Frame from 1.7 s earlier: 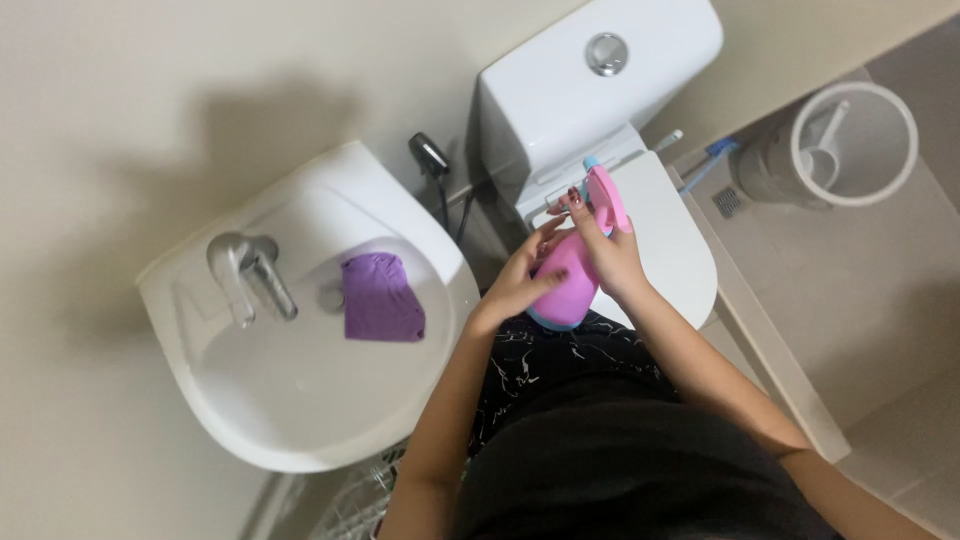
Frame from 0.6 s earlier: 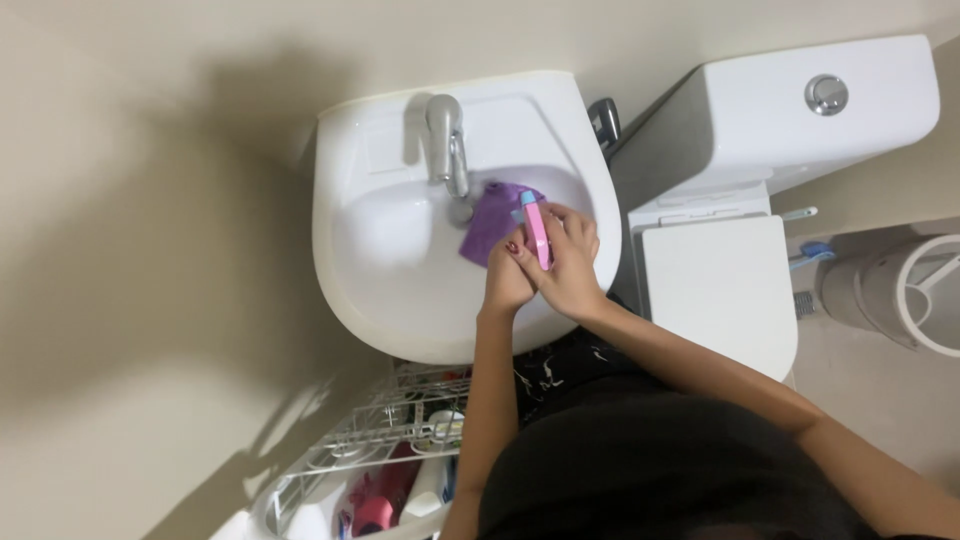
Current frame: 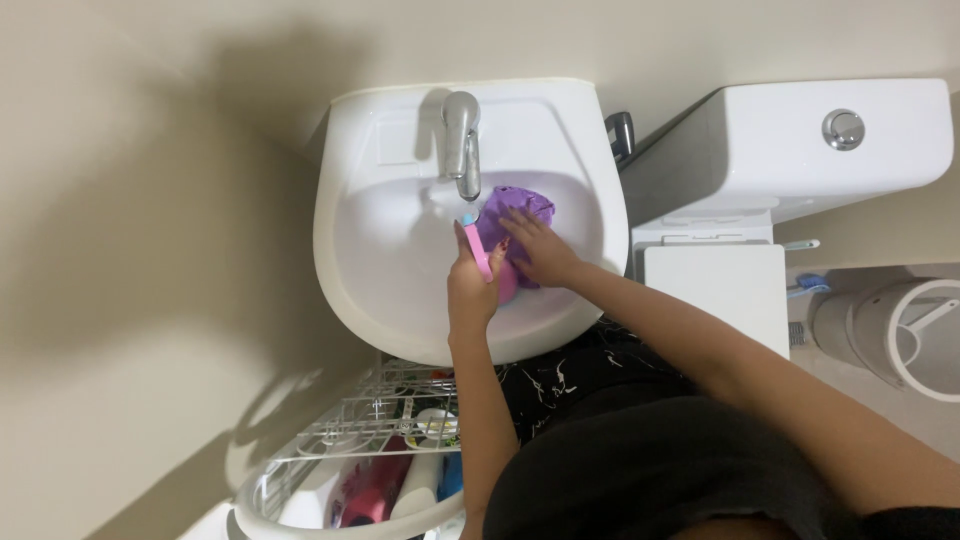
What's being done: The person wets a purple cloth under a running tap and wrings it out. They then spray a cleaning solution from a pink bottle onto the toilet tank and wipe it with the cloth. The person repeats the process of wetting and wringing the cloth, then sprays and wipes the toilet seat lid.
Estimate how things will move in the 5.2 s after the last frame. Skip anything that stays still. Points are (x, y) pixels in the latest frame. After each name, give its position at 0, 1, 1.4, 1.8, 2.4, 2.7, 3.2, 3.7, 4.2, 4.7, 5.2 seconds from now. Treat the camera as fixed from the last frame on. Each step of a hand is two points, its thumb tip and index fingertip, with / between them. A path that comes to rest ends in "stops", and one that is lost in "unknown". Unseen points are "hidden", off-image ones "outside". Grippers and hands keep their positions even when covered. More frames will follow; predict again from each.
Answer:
pink spray bottle: (492, 267) (494, 254) (531, 164) (549, 72) (536, 86) (533, 99) stops
purple cloth: (513, 219) (588, 230) (572, 245) (559, 245) (549, 228) (545, 222) (519, 231) (488, 249) (463, 224) (474, 225) (485, 221)
chrome tap lever: (458, 127) (458, 127) (458, 127) (458, 127) (458, 127) (458, 127) (458, 127) (459, 141) (448, 123) (432, 120) (441, 108)
left hand: (504, 245)/(466, 224) (495, 228)/(484, 207) (544, 146)/(541, 109) (572, 50)/(558, 11) (558, 92)/(526, 39) (539, 120)/(488, 59) (512, 222)/(500, 196) (473, 240)/(488, 242) (435, 214)/(461, 212) (443, 208)/(458, 198) (469, 223)/(477, 212)
right hand: (520, 260)/(505, 222) (615, 195)/(579, 194) (575, 205)/(555, 196) (551, 196)/(548, 220) (551, 211)/(545, 191) (561, 195)/(544, 198) (523, 199)/(511, 199) (474, 200)/(470, 163) (451, 167)/(441, 128) (441, 176)/(431, 117) (512, 195)/(500, 210)

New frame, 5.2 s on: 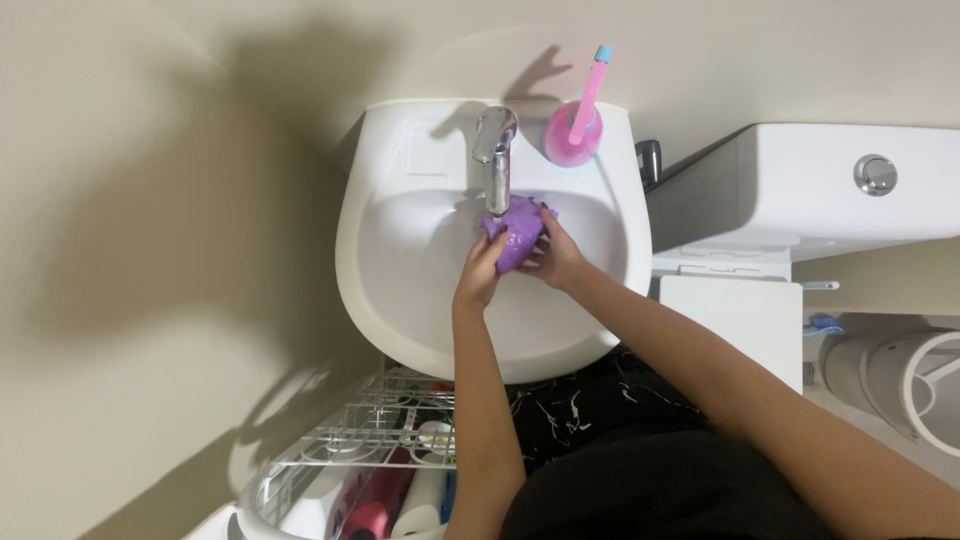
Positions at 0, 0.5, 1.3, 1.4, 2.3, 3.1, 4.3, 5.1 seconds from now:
purple cloth: (516, 233) (512, 226) (511, 227) (503, 222) (522, 223) (515, 221) (513, 211) (530, 227)
left hand: (500, 233)/(507, 223) (483, 221)/(496, 214) (478, 215)/(468, 206) (479, 216)/(471, 206) (476, 195)/(504, 204) (478, 208)/(500, 210) (477, 181)/(477, 193) (519, 205)/(523, 214)
right hand: (546, 210)/(530, 223) (511, 213)/(517, 199) (518, 193)/(503, 192) (518, 207)/(512, 200) (538, 196)/(527, 199) (527, 185)/(507, 207) (534, 203)/(511, 184) (526, 195)/(512, 203)

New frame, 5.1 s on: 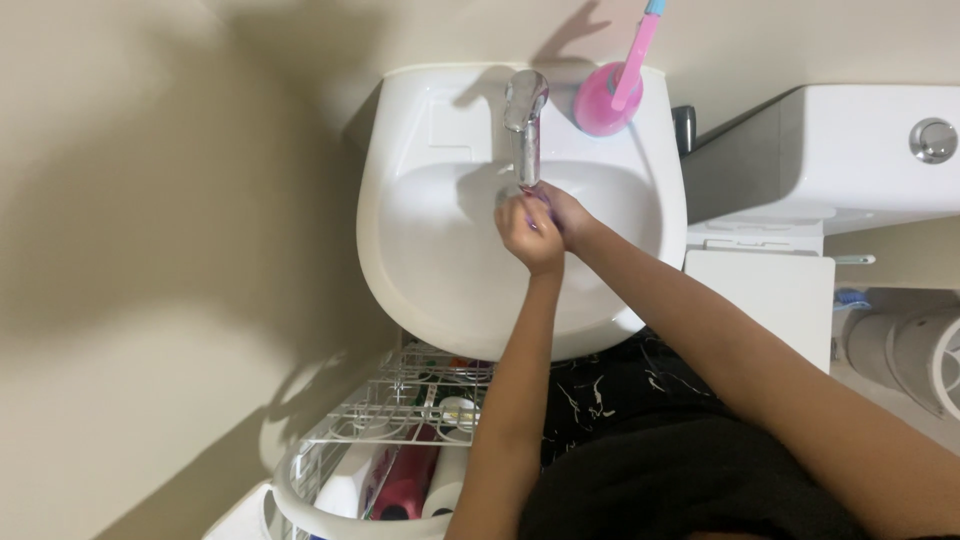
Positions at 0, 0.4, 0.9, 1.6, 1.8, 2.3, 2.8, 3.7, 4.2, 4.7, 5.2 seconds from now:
purple cloth: (540, 214) (562, 213) (581, 250) (550, 196) (534, 187) (528, 199) (543, 200) (546, 197) (555, 223) (566, 221) (550, 211)
left hand: (529, 193)/(533, 202) (640, 250)/(606, 243) (644, 279)/(610, 264) (554, 226)/(562, 209) (525, 188)/(521, 168) (469, 183)/(493, 187) (521, 164)/(541, 185) (488, 179)/(521, 180) (552, 181)/(553, 190) (633, 279)/(601, 267) (595, 241)/(581, 240)
right hand: (535, 180)/(520, 188) (541, 180)/(565, 202) (522, 235)/(557, 250) (555, 180)/(546, 186) (553, 179)/(541, 167) (567, 183)/(549, 169) (555, 162)/(549, 163) (556, 158)/(552, 174) (528, 188)/(521, 202) (518, 209)/(538, 224) (520, 213)/(533, 224)

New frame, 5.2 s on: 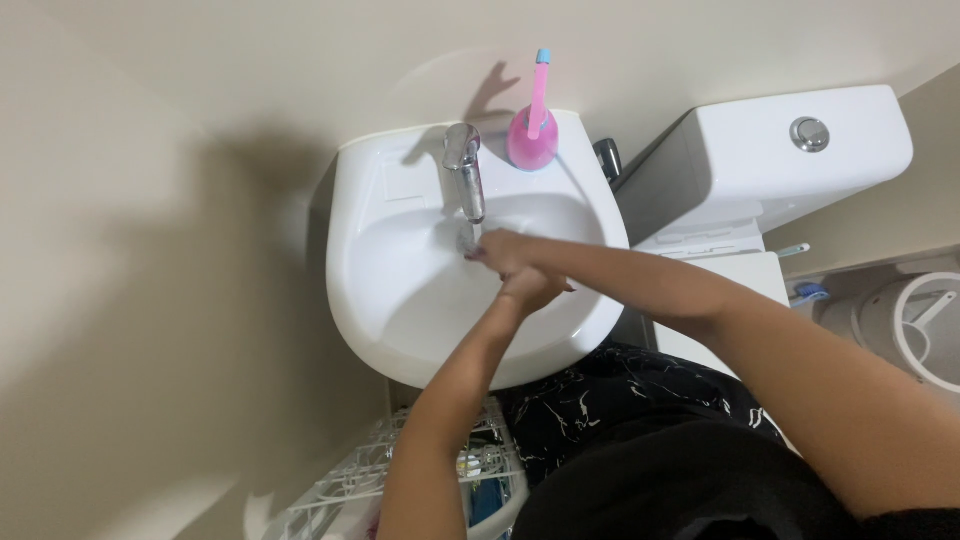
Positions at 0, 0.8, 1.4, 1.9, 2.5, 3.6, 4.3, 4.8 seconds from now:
purple cloth: (498, 251) (479, 242) (474, 251) (497, 236) (491, 245) (557, 215) (531, 236) (539, 259)
left hand: (550, 271)/(537, 272) (453, 241)/(451, 249) (420, 255)/(445, 250) (488, 255)/(477, 240) (483, 281)/(453, 232) (549, 235)/(520, 207) (531, 209)/(536, 206) (577, 273)/(561, 273)
right hand: (472, 257)/(486, 265) (495, 205)/(493, 221) (482, 224)/(476, 219) (498, 222)/(496, 220) (493, 237)/(490, 232) (556, 181)/(551, 176) (545, 190)/(533, 202) (472, 235)/(504, 248)

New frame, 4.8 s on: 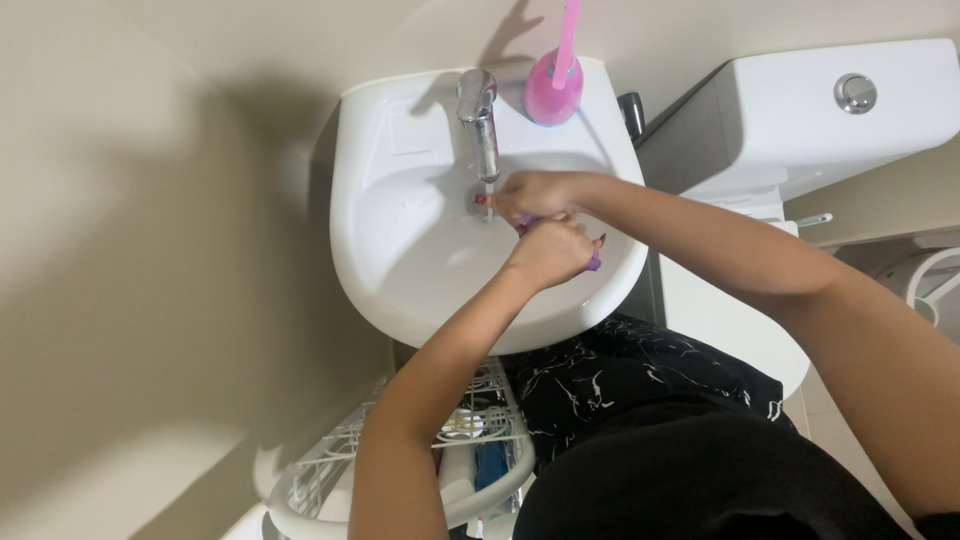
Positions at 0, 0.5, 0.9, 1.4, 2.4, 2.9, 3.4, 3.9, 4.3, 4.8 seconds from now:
purple cloth: (552, 233) (552, 183) (540, 205) (526, 186) (511, 211) (504, 223) (517, 265) (539, 206) (579, 207) (573, 212)
chrome tap lever: (474, 94) (474, 94) (474, 94) (474, 94) (474, 94) (464, 99) (469, 111) (475, 136) stops
left hand: (591, 249)/(574, 248) (559, 242)/(568, 201) (492, 177)/(535, 158) (489, 147)/(492, 133) (575, 256)/(592, 242) (588, 233)/(586, 218) (597, 274)/(592, 269) (485, 166)/(501, 168) (634, 252)/(626, 243) (599, 286)/(588, 279)
right hand: (482, 204)/(516, 220) (531, 135)/(537, 165) (517, 183)/(526, 185) (581, 130)/(561, 160) (482, 265)/(508, 271) (463, 155)/(458, 130) (475, 184)/(454, 151) (584, 192)/(541, 193) (547, 170)/(573, 197) (499, 264)/(537, 275)

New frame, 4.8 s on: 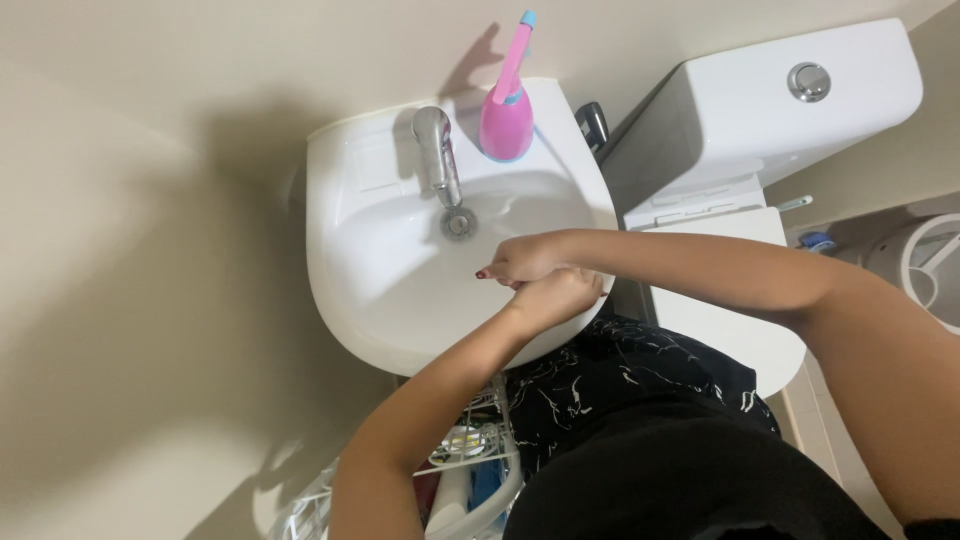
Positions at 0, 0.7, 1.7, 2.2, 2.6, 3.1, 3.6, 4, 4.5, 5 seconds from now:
purple cloth: (546, 219) (543, 224) (621, 196) (667, 250) (723, 222) (738, 216) (735, 193) (683, 228) (715, 216) (784, 130)
left hand: (586, 286)/(575, 280) (578, 274)/(596, 263) (602, 164)/(603, 182) (682, 216)/(661, 211) (652, 137)/(641, 125) (661, 132)/(656, 92) (759, 207)/(853, 110) (712, 142)/(714, 126) (691, 112)/(696, 108) (728, 21)/(738, 10)
right hand: (482, 276)/(520, 283) (518, 199)/(524, 225) (670, 225)/(682, 185) (703, 245)/(698, 225) (878, 243)/(857, 236) (880, 257)/(869, 240) (716, 241)/(741, 185) (738, 233)/(720, 224) (750, 277)/(732, 267) (895, 197)/(879, 170)

